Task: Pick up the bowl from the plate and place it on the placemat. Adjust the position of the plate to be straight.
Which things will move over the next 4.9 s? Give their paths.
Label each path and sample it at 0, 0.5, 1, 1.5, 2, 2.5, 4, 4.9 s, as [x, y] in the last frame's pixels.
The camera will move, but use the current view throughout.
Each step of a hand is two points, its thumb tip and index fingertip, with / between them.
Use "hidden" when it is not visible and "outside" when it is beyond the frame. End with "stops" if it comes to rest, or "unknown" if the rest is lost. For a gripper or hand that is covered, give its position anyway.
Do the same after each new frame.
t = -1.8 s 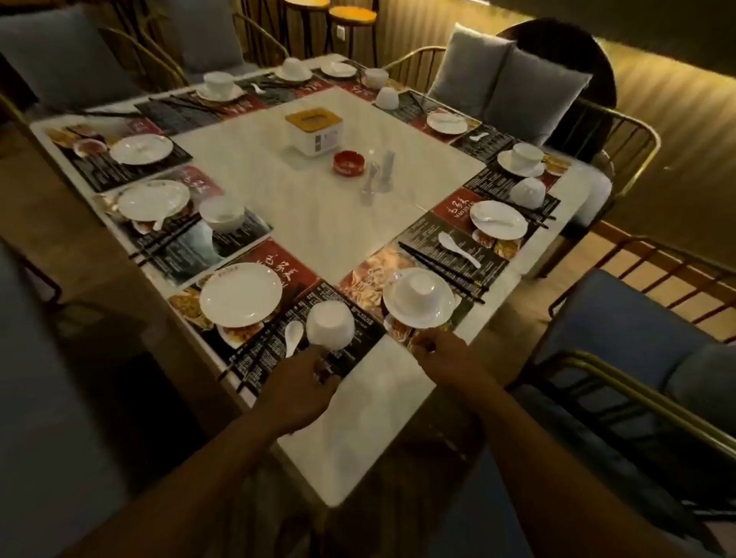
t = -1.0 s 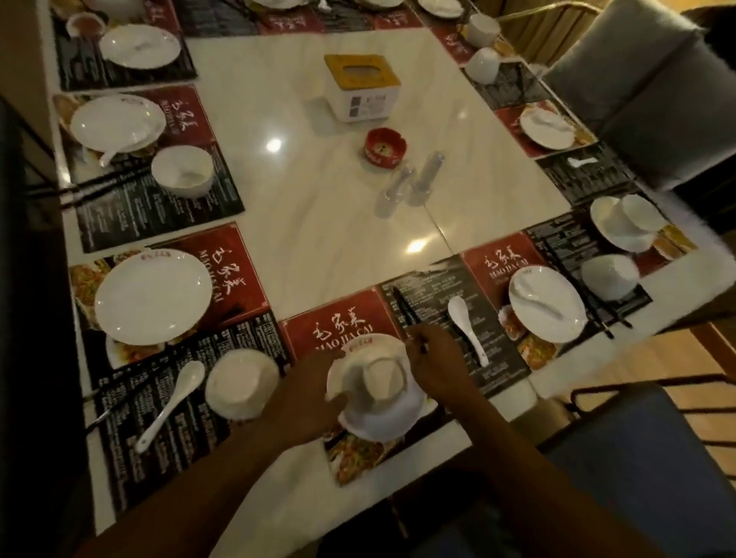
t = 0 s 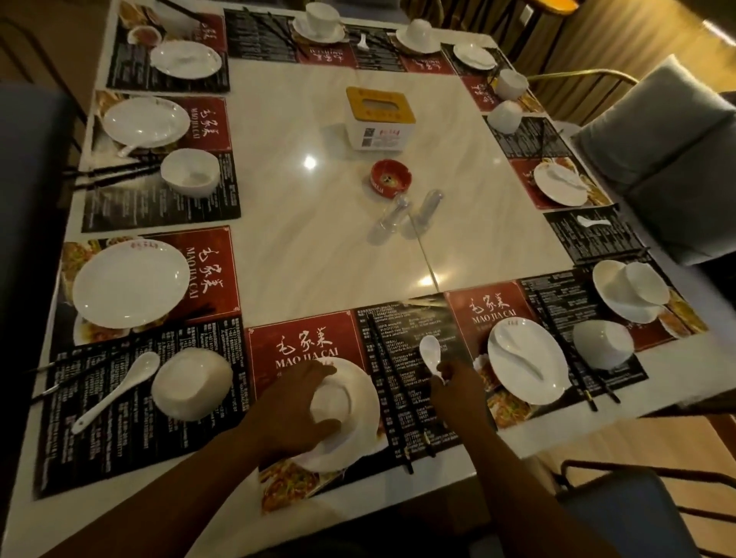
small white bowl: [328, 403] [328, 403] [325, 407] [325, 403] [402, 339] [426, 313] stops
white ceramic spoon: [435, 365] [430, 366] [434, 376] [438, 391] stops
left hand: [345, 419]/[336, 362] [344, 381]/[329, 357] [324, 410]/[318, 369] [338, 435]/[314, 376] [386, 324]/[389, 331] [367, 345]/[364, 320] [273, 423]/[274, 416] [300, 391]/[298, 385]
right hand: [432, 379]/[435, 373] [428, 383]/[432, 365] [411, 396]/[421, 374] [337, 443]/[332, 368] [420, 346]/[413, 315] [445, 304]/[441, 294] [366, 397]/[370, 391] [385, 399]/[390, 401]

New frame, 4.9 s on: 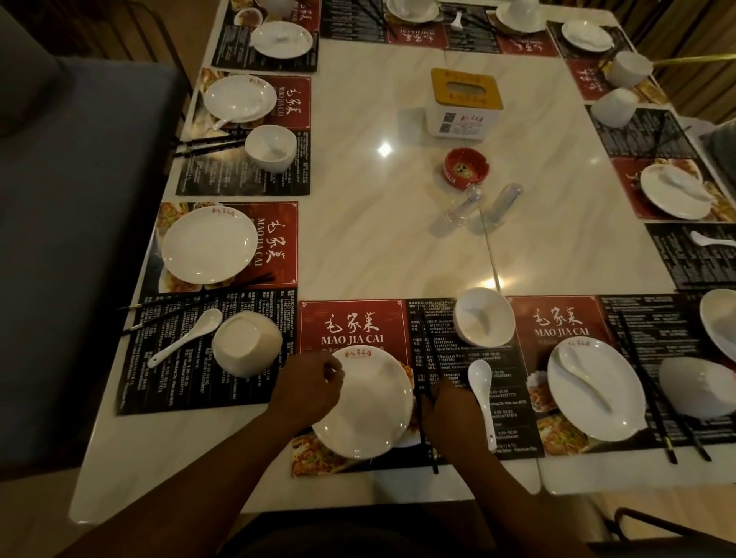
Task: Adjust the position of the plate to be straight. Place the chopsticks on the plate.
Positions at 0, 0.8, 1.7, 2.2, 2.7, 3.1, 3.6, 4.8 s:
black chopstick: [428, 389] [357, 407] stops
black chopstick: [445, 381] [445, 381] [377, 400] [364, 402] stops
left hand: [341, 369]/[340, 363] [355, 374]/[356, 372] [346, 361]/[345, 370] [324, 363]/[329, 368] [321, 370]/[326, 361] [321, 372]/[325, 360] [317, 371]/[319, 359] [354, 342]/[357, 326]
right hand: [424, 395]/[429, 398] [441, 395]/[439, 387] [378, 404]/[379, 389] [365, 410]/[368, 397] [351, 418]/[365, 402] [353, 415]/[366, 402] [360, 406]/[374, 396] [519, 318]/[525, 316]

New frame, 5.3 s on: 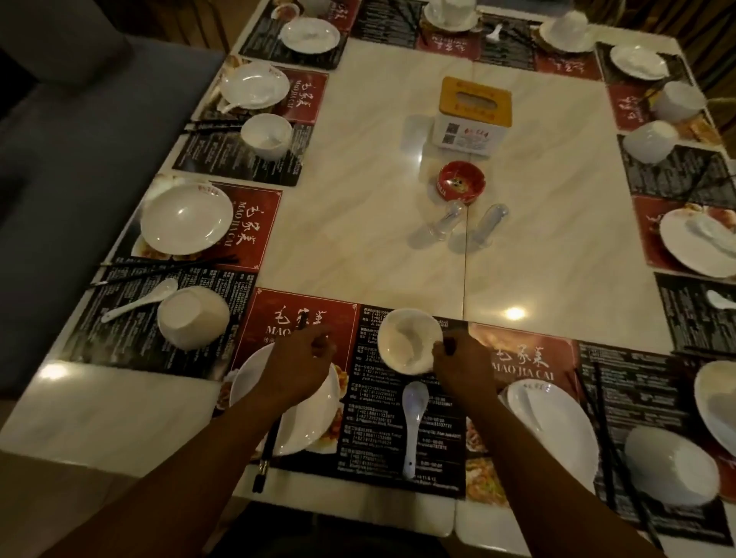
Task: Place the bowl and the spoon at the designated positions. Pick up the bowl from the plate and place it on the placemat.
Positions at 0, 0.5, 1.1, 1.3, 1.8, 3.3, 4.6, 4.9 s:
small white bowl: [411, 341] [379, 368] stops
white ceramic spoon: [413, 425] [413, 425] [413, 425] [413, 424] [431, 377] [383, 386] stops
left hand: [332, 343]/[334, 325] [338, 368]/[354, 352] [342, 375]/[369, 350] [340, 372]/[361, 347] [314, 359]/[328, 335] [336, 372]/[363, 356] [501, 378]/[502, 365] [505, 415]/[501, 404]
right hand: [439, 340]/[439, 338] [409, 364]/[409, 359] [432, 372]/[430, 374] [403, 432]/[425, 425] [426, 400]/[426, 387] [414, 381]/[417, 371] [611, 400]/[603, 400] [592, 425]/[582, 417]

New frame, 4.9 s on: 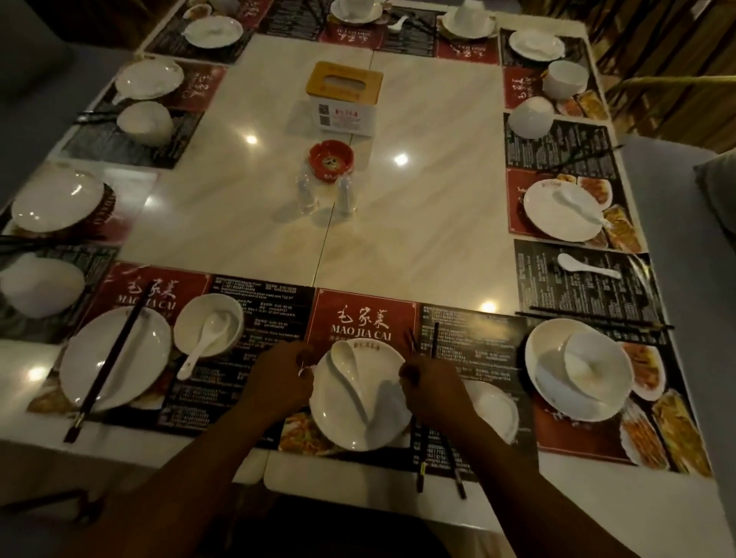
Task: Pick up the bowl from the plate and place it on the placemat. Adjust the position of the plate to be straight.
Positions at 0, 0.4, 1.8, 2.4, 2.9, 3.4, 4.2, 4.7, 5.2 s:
small white bowl: [488, 413] [476, 416] [480, 333] [482, 328] [489, 328] stops
white ceramic spoon: [350, 376] [350, 376] [350, 376] [350, 376] [349, 372] [445, 327] [489, 343] stops
left hand: [316, 367]/[316, 357] [342, 365]/[347, 345] [459, 313]/[458, 322] [415, 301]/[416, 298] [312, 331]/[316, 323] [345, 318]/[350, 316] [370, 321]/[374, 308] [370, 334]/[373, 326] [326, 356]/[327, 352]
right hand: [403, 376]/[400, 370] [440, 380]/[445, 366] [510, 328]/[519, 318] [495, 319]/[504, 303] [356, 398]/[363, 373] [448, 357]/[446, 353] [490, 350]/[504, 358] [450, 386]/[452, 385] [413, 397]/[417, 394]

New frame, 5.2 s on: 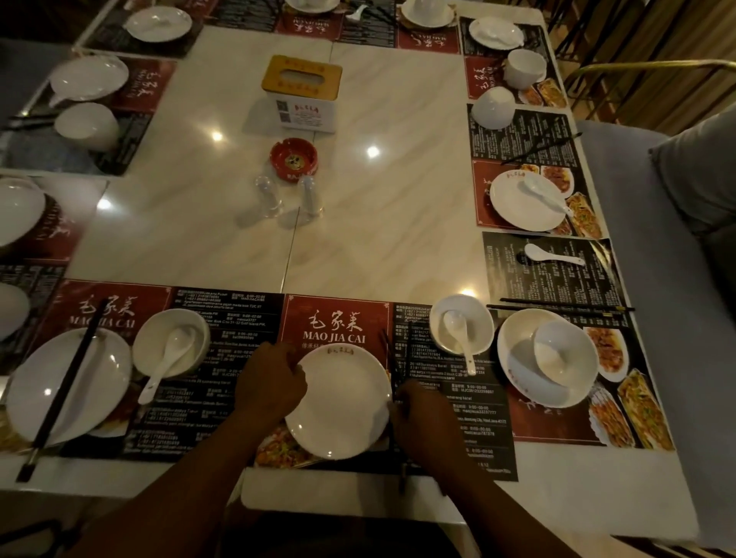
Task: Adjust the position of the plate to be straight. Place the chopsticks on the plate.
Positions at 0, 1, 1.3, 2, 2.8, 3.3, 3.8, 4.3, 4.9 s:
black chopstick: [408, 405] [408, 405] [408, 405] [411, 398] [346, 403] [332, 404] stops
black chopstick: [406, 403] [406, 403] [406, 403] [406, 403] [406, 403] [405, 406] [361, 406] [337, 404] [336, 403]
left hand: [299, 365]/[300, 361] [290, 382]/[297, 368] [289, 383]/[296, 371] [319, 365]/[318, 352] [343, 366]/[343, 358] [334, 368]/[335, 362] [335, 369]/[334, 364] [324, 357]/[325, 356] [312, 351]/[312, 342]
right hand: [390, 400]/[394, 396] [383, 407]/[388, 396] [384, 406]/[388, 394] [413, 428]/[415, 419] [339, 429]/[348, 408] [398, 418]/[404, 419] [359, 416]/[362, 408] [338, 414]/[342, 409] [322, 415]/[337, 406]

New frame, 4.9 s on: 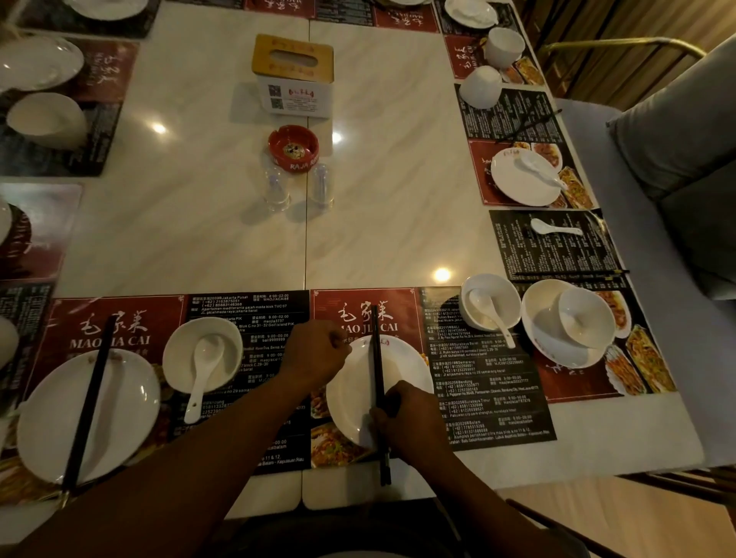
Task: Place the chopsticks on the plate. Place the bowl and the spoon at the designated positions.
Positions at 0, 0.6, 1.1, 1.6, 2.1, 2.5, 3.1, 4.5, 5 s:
small white bowl: [490, 303] [490, 303] [490, 303] [490, 303] [489, 301] [488, 308] [485, 340] [492, 337] [492, 337]
white ceramic spoon: [492, 315] [492, 315] [492, 315] [492, 315] [494, 315] [494, 321] [492, 354] [496, 344] [496, 344]
left hand: [350, 345]/[347, 336] [345, 346]/[342, 334] [337, 366]/[341, 353] [341, 337]/[342, 328] [452, 295]/[449, 290] [468, 297]/[468, 313] [453, 359]/[464, 337] [465, 315]/[466, 299] [552, 297]/[548, 288]
right hand: [372, 407]/[383, 396] [392, 385]/[400, 382] [431, 381]/[430, 376] [482, 377]/[478, 378] [523, 295]/[517, 291] [514, 303]/[503, 294] [509, 334]/[499, 325] [573, 312]/[565, 308] [653, 307]/[645, 303]

